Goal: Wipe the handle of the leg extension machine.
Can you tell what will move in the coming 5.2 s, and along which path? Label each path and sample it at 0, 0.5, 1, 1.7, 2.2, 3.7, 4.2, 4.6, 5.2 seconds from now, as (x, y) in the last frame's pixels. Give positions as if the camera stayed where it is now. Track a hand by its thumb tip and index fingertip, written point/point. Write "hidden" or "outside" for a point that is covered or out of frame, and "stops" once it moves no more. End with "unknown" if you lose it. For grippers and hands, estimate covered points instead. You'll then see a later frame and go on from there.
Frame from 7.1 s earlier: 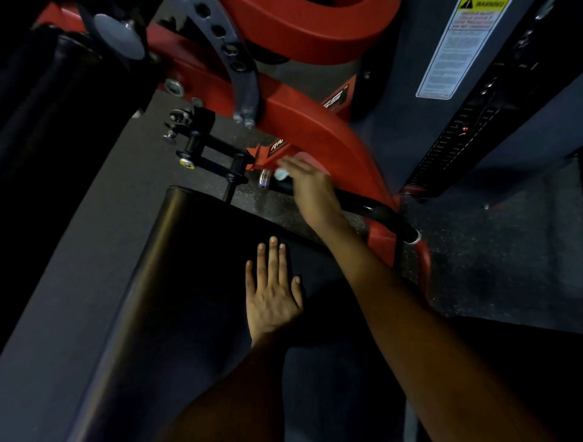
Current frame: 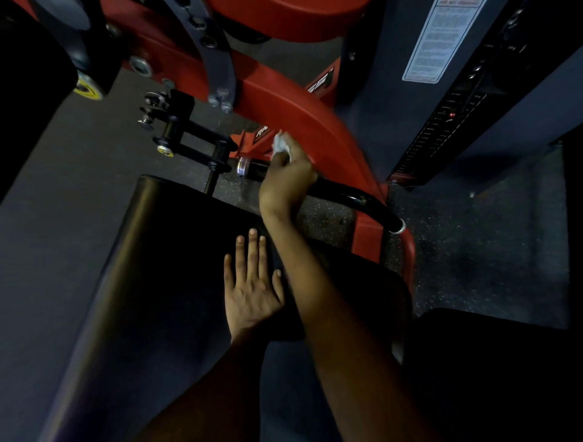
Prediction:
small white wipe: hidden hidden (336, 225) (342, 439) outside outside outside outside outside

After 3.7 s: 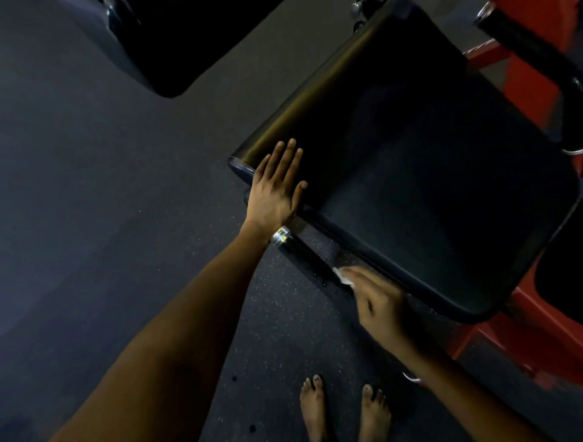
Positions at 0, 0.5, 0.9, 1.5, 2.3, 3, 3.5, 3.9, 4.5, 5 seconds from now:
small white wipe: (343, 277) (347, 312) (349, 278) (373, 309) (338, 293) (406, 336) (396, 326) (388, 318) (387, 299) (381, 311)
left hand: (303, 178)/(295, 151) (304, 179)/(297, 153) (302, 182)/(296, 150) (364, 201)/(372, 172) (365, 202)/(371, 172) (353, 204)/(365, 179) (340, 202)/(353, 180) (331, 202)/(343, 177) stops
right hand: (353, 273)/(339, 255) (346, 311)/(332, 297) (354, 286)/(341, 294) (360, 312)/(352, 318) (365, 333)/(336, 300) (403, 336)/(383, 317) (380, 312)/(370, 322) (388, 318)/(370, 324) (392, 325)/(388, 290) (381, 345)/(383, 310)

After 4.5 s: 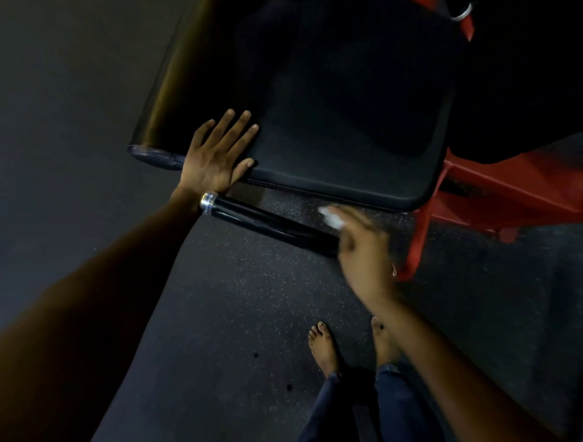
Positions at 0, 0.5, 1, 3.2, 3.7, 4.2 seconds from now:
small white wipe: (332, 218) (328, 230) (324, 248) hidden hidden (372, 238)
left hand: (250, 153)/(250, 121) (251, 153)/(251, 124) (316, 163)/(310, 130) (317, 140)/(308, 109) unknown
right hand: (344, 239)/(330, 209) (339, 259)/(329, 228) (347, 269)/(335, 236) unknown

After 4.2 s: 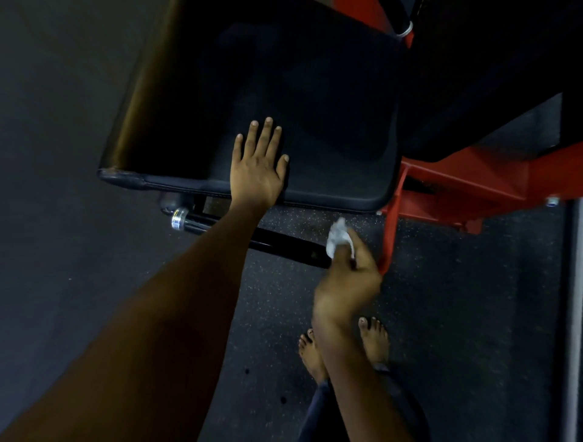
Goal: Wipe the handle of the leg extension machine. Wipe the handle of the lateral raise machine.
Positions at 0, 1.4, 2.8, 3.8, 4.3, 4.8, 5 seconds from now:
small white wipe: (339, 238) (241, 218) (262, 210) hidden hidden hidden hidden
left hand: (281, 154)/(271, 125) (185, 154)/(175, 124) (173, 166)/(164, 142) unknown
right hand: (337, 251)/(328, 232) (247, 221)/(252, 234) (270, 215)/(250, 194) unknown

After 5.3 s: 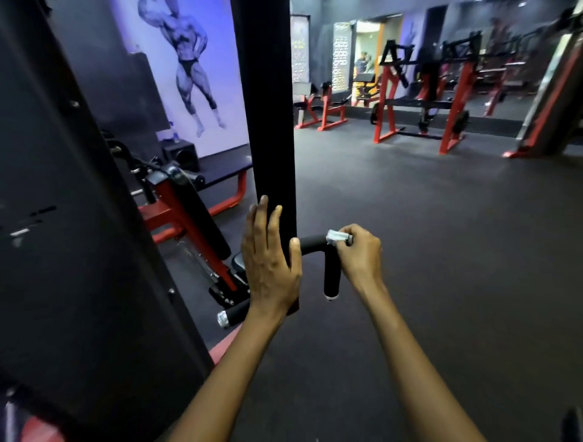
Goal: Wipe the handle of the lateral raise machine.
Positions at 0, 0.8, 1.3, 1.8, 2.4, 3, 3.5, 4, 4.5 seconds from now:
small white wipe: (338, 237) (295, 225) (269, 232) (290, 229) (313, 236) (315, 239) (295, 236) (294, 244) (310, 243)
left hand: (291, 235)/(273, 203) (285, 199)/(293, 169) (288, 198)/(292, 169) (272, 191)/(292, 154) (274, 202)/(294, 157) (279, 202)/(293, 161) (280, 201)/(292, 161) (278, 203)/(292, 162) (292, 199)/(288, 167)
right hand: (338, 237)/(336, 235) (292, 228)/(295, 229) (270, 237)/(269, 235) (291, 227)/(283, 228) (324, 236)/(313, 245) (325, 239)/(318, 242) (301, 234)/(292, 236) (301, 251)/(300, 256) (303, 246)/(301, 250)

